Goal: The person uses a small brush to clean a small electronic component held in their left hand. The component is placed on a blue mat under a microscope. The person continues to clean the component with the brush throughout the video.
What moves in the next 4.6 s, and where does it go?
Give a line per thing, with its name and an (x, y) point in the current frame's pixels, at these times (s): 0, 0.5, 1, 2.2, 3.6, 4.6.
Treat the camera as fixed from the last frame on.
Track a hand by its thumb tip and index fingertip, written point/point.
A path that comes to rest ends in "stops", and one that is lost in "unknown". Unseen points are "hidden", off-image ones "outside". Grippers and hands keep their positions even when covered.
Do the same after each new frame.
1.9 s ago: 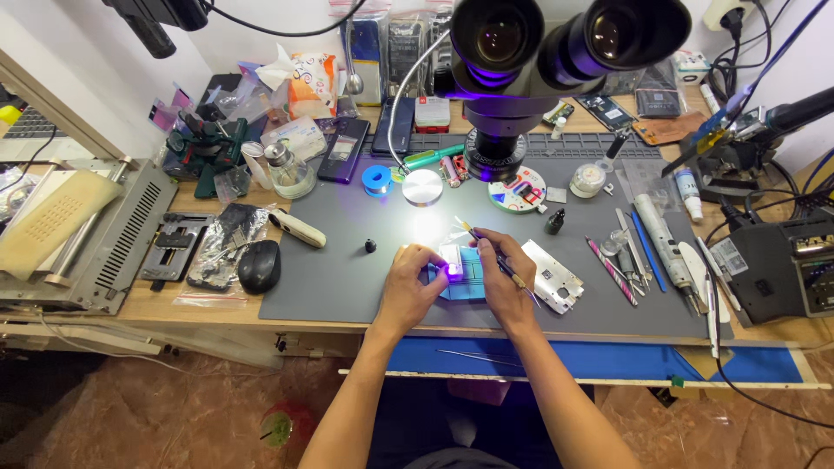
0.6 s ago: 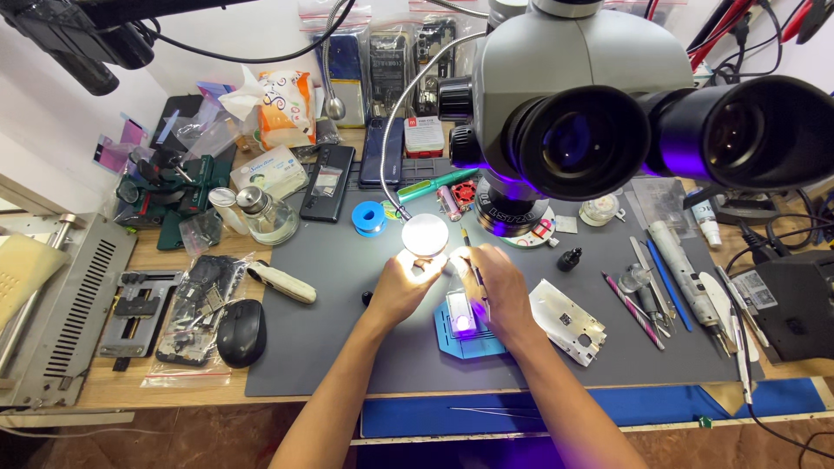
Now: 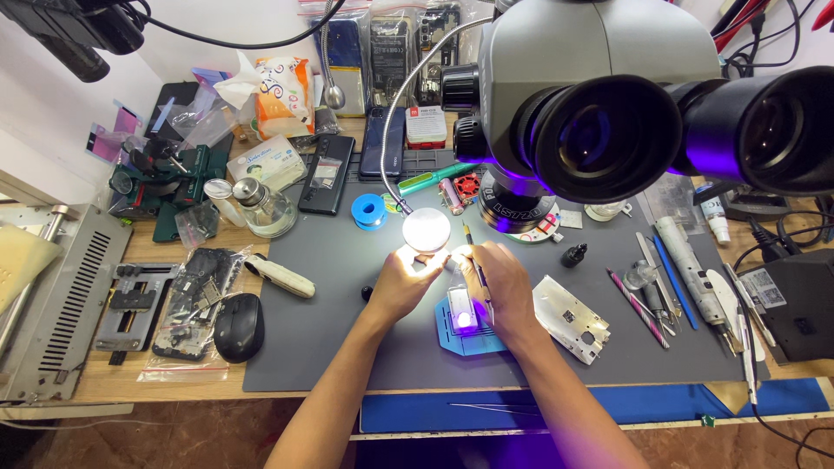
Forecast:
thin brush tool with dark and gold handle: (478, 270) (476, 270) (482, 268) (617, 359) (590, 362) (503, 321)
right hand: (463, 258)/(465, 263) (458, 263)/(462, 265) (464, 263)/(469, 261) (599, 348)/(603, 325) (575, 349)/(576, 341) (486, 311)/(482, 292)

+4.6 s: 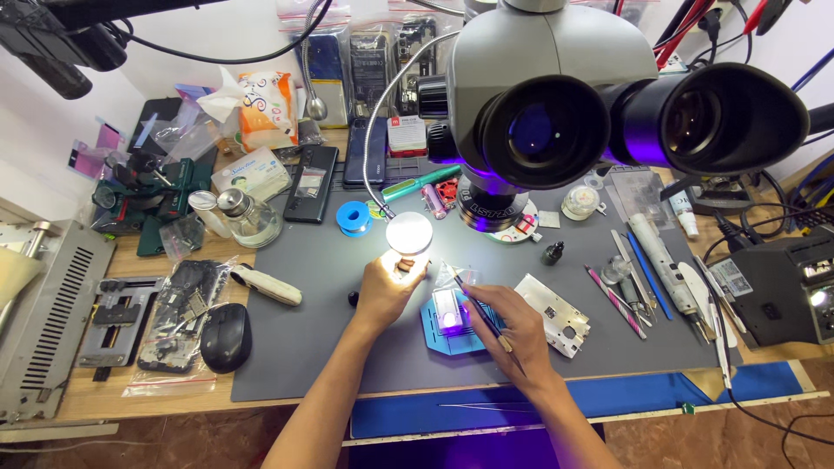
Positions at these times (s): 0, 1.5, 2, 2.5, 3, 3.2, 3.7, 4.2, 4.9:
thin brush tool with dark and gold handle: (485, 317) (479, 316) (478, 315) (478, 316) (493, 296) (483, 286) (479, 288) (480, 288) (487, 286)
tiny dark electronic component: (429, 264) (429, 263) (430, 263) (430, 264) (434, 267) (439, 272) (443, 275) (443, 276) hidden
left hand: (427, 267)/(420, 268) (426, 261)/(417, 270) (423, 262)/(415, 271) (423, 262)/(414, 270) (432, 263)/(427, 272) (441, 270)/(442, 278) (443, 272)/(443, 273) (442, 276)/(442, 275) (445, 291)/(440, 287)
right hand: (468, 308)/(464, 290) (458, 301)/(452, 291) (457, 302)/(453, 291) (457, 302)/(453, 292) (473, 284)/(465, 280) (462, 280)/(461, 276) (452, 281)/(453, 277) (452, 278)/(453, 278) (464, 277)/(461, 274)

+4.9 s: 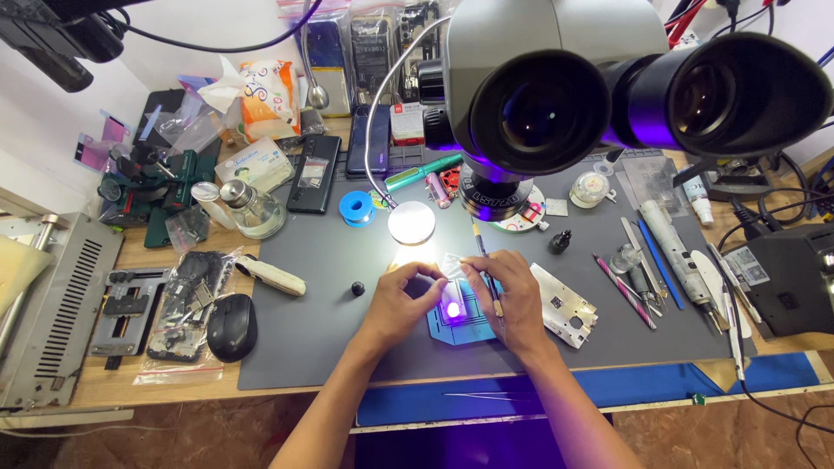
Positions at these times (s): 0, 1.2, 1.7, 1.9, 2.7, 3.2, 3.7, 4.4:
thin brush tool with dark and gold handle: (490, 276) (491, 283) (493, 293) (492, 293) (490, 295) (498, 288) (508, 293) (496, 286)
left hand: (448, 281)/(443, 277) (450, 310)/(446, 305) (450, 311)/(444, 308) (450, 312)/(444, 308) (451, 313)/(445, 311) (450, 314)/(443, 311) (449, 315)/(443, 311) (442, 306)/(439, 302)
right hand: (466, 267)/(463, 264) (467, 273)/(466, 272) (469, 280)/(467, 280) (468, 281)/(468, 280) (466, 285)/(461, 282) (485, 283)/(480, 258) (480, 277)/(477, 263) (460, 301)/(471, 269)

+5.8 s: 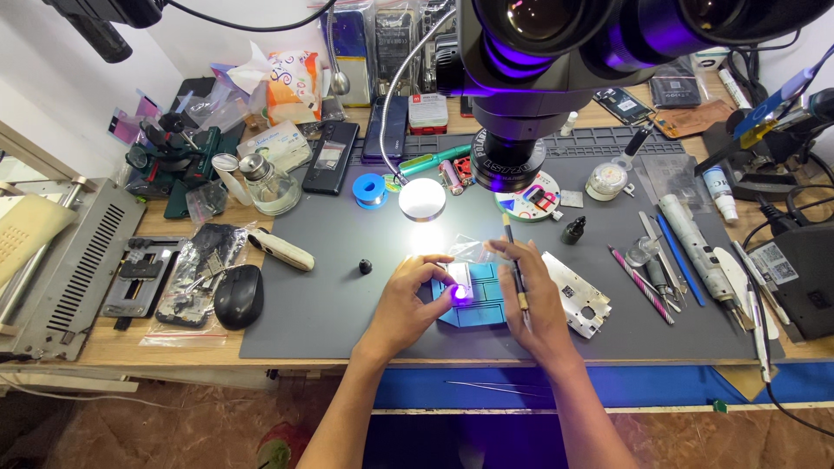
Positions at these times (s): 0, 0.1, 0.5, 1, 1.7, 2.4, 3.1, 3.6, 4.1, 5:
thin brush tool with dark and gold handle: (516, 268) (523, 272) (527, 267) (528, 269) (533, 267) (519, 271) (488, 261) stops
left hand: (457, 288)/(451, 287) (457, 289)/(451, 288) (457, 289)/(453, 287) (458, 289)/(452, 287) (457, 290)/(451, 288) (439, 230)/(437, 220) (440, 233)/(440, 224) stops
right hand: (498, 266)/(490, 238) (504, 260)/(497, 231) (509, 254)/(502, 232) (507, 256)/(502, 236) (515, 254)/(507, 243) (497, 263)/(495, 247) (473, 255)/(470, 246) stops

